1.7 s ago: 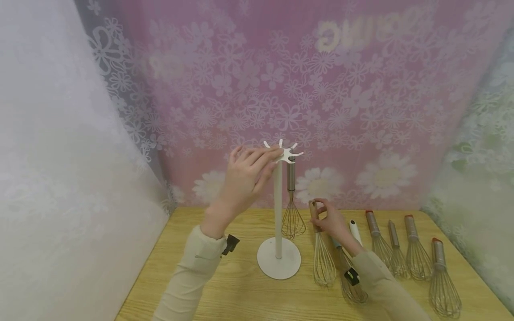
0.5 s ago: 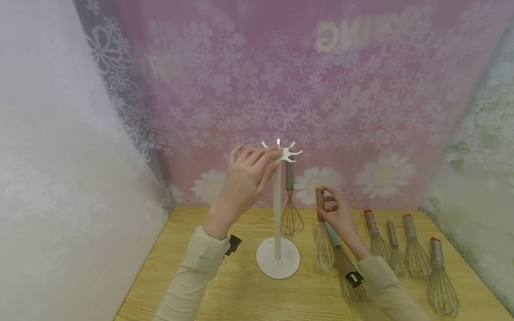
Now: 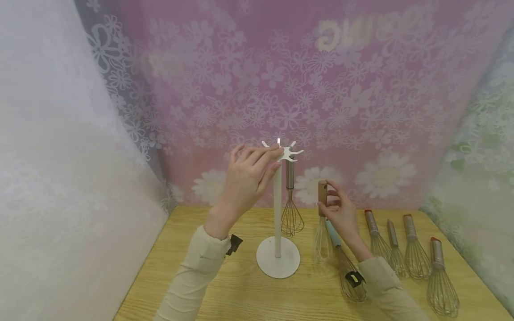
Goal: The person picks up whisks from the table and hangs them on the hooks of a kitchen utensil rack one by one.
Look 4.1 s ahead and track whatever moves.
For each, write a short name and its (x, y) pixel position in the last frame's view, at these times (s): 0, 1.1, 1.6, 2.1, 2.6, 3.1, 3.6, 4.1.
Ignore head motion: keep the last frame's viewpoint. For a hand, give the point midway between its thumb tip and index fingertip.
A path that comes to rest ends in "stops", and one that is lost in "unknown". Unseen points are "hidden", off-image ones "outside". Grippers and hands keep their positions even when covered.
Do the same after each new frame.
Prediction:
wooden-handled whisk: (323, 223) (323, 220) (322, 214) (320, 207) (318, 202) (316, 198) (314, 192) (311, 191)
right hand: (327, 192) (328, 190) (328, 184) (326, 178) (324, 172) (323, 167) (319, 160) (316, 160)

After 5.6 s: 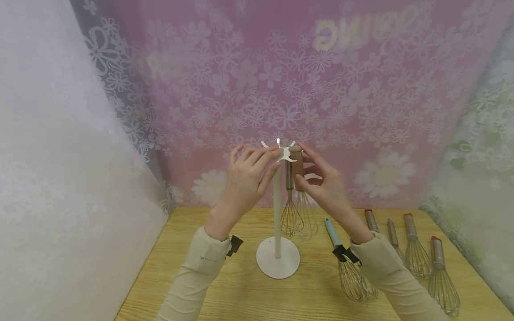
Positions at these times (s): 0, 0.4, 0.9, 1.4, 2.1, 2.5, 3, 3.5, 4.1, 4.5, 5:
right hand: (302, 162) (301, 162) (302, 163) (302, 163) (302, 164) (304, 165) (308, 163) (315, 163) (322, 165) (326, 166) (334, 172)

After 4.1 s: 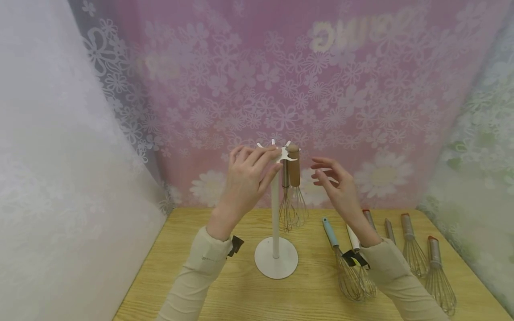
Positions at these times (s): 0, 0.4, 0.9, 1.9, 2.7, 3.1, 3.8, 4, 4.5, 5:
right hand: (319, 165) (323, 167) (331, 172) (329, 187) (331, 198) (331, 202) (330, 212) (331, 214) (332, 223) (332, 227)

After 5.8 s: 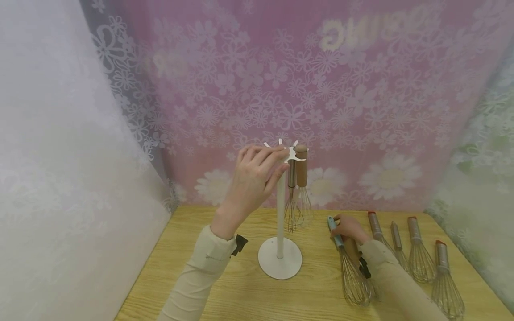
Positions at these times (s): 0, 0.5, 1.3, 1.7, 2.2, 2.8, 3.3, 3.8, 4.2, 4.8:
light blue-handled whisk: (345, 258) (344, 255) (340, 248) (338, 240) (336, 231) (333, 224) (329, 220) (328, 217) (327, 217) (324, 213)
right hand: (337, 226) (336, 218) (334, 209) (335, 199) (336, 193) (335, 187) (333, 184) (332, 183) (331, 181) (329, 178)

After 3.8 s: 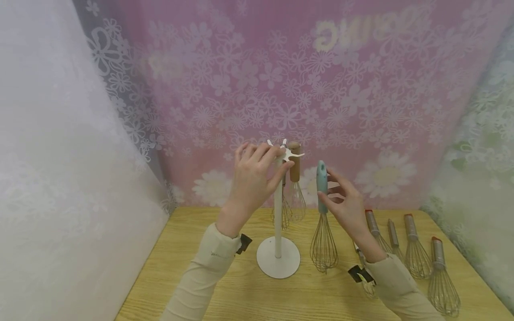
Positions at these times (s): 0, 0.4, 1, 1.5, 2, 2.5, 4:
light blue-handled whisk: (324, 216) (322, 215) (319, 212) (317, 209) (313, 207) (311, 204) (300, 202)
right hand: (327, 181) (326, 180) (324, 177) (321, 174) (315, 172) (312, 170) (304, 172)

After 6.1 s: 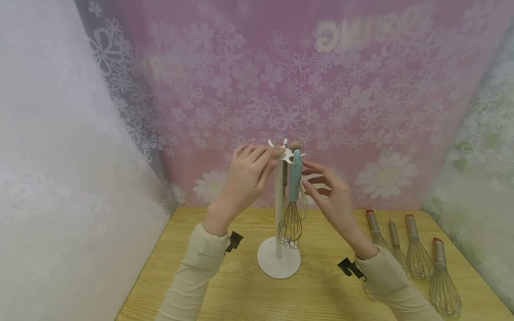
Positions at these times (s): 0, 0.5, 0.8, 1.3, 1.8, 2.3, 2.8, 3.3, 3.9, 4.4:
right hand: (308, 173) (312, 174) (314, 174) (319, 174) (325, 177) (333, 179) (342, 178) (350, 179) (354, 183) (355, 194)

